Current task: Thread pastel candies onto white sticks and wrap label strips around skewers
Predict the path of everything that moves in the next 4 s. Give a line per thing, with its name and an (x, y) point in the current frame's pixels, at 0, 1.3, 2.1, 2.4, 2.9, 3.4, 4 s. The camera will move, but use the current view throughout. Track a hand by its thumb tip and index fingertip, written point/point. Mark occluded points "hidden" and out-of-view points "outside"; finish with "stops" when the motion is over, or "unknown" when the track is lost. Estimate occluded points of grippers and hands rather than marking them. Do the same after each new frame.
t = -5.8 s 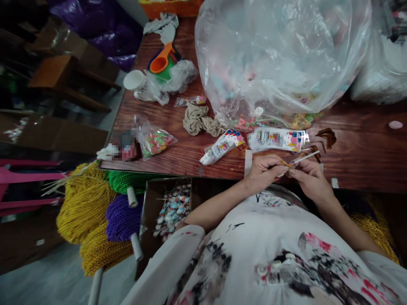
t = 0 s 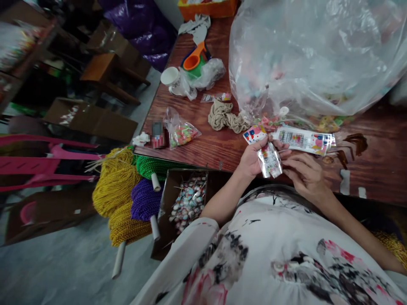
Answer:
small stack of printed candy wrappers: (265, 152) (264, 140) (310, 173) (314, 168) (317, 137) hidden hidden
thick stack of printed candy wrappers: (304, 141) (304, 141) (304, 141) (304, 141) (310, 143) (303, 148) (302, 149)
left hand: (268, 139)/(272, 140) (272, 130)/(272, 134) (311, 195)/(308, 192) (309, 177)/(312, 174) (300, 138)/(301, 139) (300, 145)/(302, 133) (301, 148)/(302, 139)
right hand: (287, 172)/(281, 167) (339, 174)/(337, 173) (312, 177)/(307, 171) (322, 169)/(326, 167) (325, 144)/(336, 126) (317, 167)/(323, 150) (318, 167)/(329, 148)

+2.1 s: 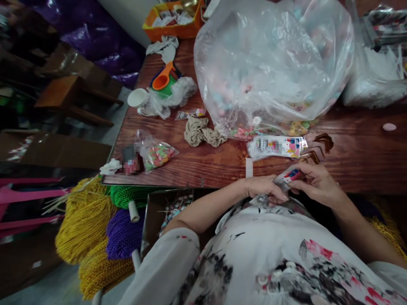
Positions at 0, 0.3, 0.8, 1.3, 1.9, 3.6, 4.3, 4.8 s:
small stack of printed candy wrappers: (284, 180) (288, 176) (289, 143) hidden hidden hidden hidden hidden
thick stack of printed candy wrappers: (277, 147) (277, 147) (285, 148) (280, 154) (279, 155) (293, 169) (287, 192) (287, 188)
left hand: (289, 202)/(287, 199) (286, 183)/(289, 179) (275, 145)/(277, 145) (277, 152)/(277, 139) (278, 155)/(278, 145) (296, 176)/(297, 165) (298, 204)/(308, 197) (298, 201)/(313, 191)
right hand: (290, 183)/(285, 177) (296, 173)/(300, 171) (298, 147)/(304, 131) (293, 171)/(297, 154) (293, 172)/(301, 152) (283, 176)/(295, 151) unknown

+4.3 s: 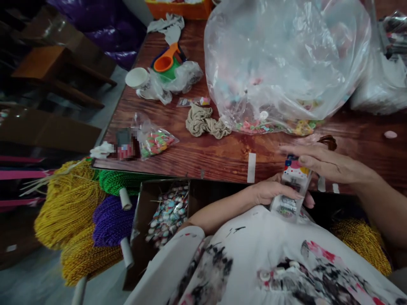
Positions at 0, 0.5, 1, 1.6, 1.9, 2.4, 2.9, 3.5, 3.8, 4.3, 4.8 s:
thick stack of printed candy wrappers: (292, 188) (292, 184) (287, 175) (285, 160) (273, 158) (265, 168) (256, 158) (260, 184) (255, 172) (247, 173) (247, 173)
left hand: (303, 200)/(312, 195) (303, 198)/(317, 189) (306, 185)/(306, 175) (314, 182)/(300, 170) (300, 180)/(286, 170) (283, 186)/(275, 178) (258, 170)/(262, 160) (255, 183)/(260, 183) (261, 190)/(256, 191) (251, 177)/(256, 185) (249, 176)/(247, 166)

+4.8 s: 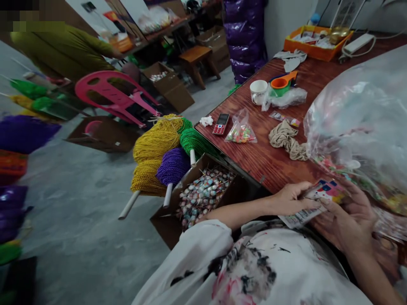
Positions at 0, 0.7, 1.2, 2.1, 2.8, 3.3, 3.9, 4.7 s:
thick stack of printed candy wrappers: (312, 204) (258, 123) stops
single clear wrapper with colorful top: (285, 119) (292, 119) (303, 125) (345, 207) (347, 212) (340, 220) (285, 176) (279, 163)
bunch of gold twist ties: (388, 252) (388, 252) (388, 252) (388, 252) (388, 252) (388, 252) outside outside
left hand: (323, 210)/(319, 199) (284, 119)/(288, 114) (304, 124)/(303, 127) (341, 210)/(332, 211) (348, 213)/(343, 213) (351, 228)/(342, 227) (292, 174)/(285, 176) (286, 154)/(280, 159)
right hand: (321, 199)/(340, 180) (333, 209)/(333, 203) (350, 210)/(347, 207) (362, 217)/(362, 214) (391, 238)/(399, 225) (372, 237)/(360, 228) outside outside

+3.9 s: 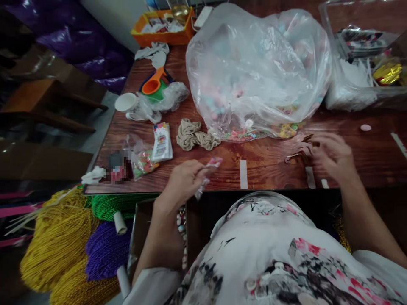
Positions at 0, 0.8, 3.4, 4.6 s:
single clear wrapper with colorful top: (207, 175) (190, 166) (308, 161) (308, 161)
large clear plastic bag of pastel candies: (258, 73) (258, 73) (260, 94) (265, 105)
bunch of gold twist ties: (305, 147) (313, 146) hidden hidden
left hand: (209, 170)/(208, 175) (195, 157)/(195, 164) (225, 101)/(229, 103) (232, 165)/(237, 160)
right hand: (312, 148)/(307, 141) (316, 145)/(316, 140) (258, 166)/(249, 160) (353, 124)/(349, 127)

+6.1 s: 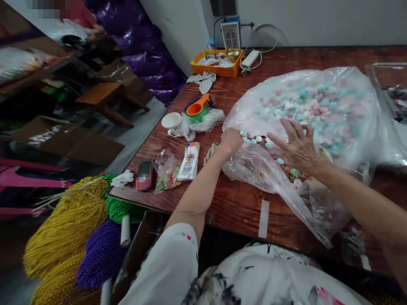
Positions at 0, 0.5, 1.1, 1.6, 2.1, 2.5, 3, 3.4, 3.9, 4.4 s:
large clear plastic bag of pastel candies: (302, 140) (309, 143) (308, 149) (307, 161) (304, 150) (301, 144) (294, 162) (287, 162) (302, 161) (300, 157)
crumpled beige cloth: (211, 154) (211, 154) (211, 154) (211, 154) hidden hidden hidden (216, 158) (210, 147) (201, 155)
right hand: (277, 150)/(270, 133) (288, 158)/(282, 142) (276, 242)/(261, 242) (289, 263)/(276, 250) (264, 181)/(257, 173) (262, 180)/(255, 170) (223, 210)/(217, 181) (256, 183)/(252, 176) (234, 228)/(229, 236) (215, 244)/(208, 225)

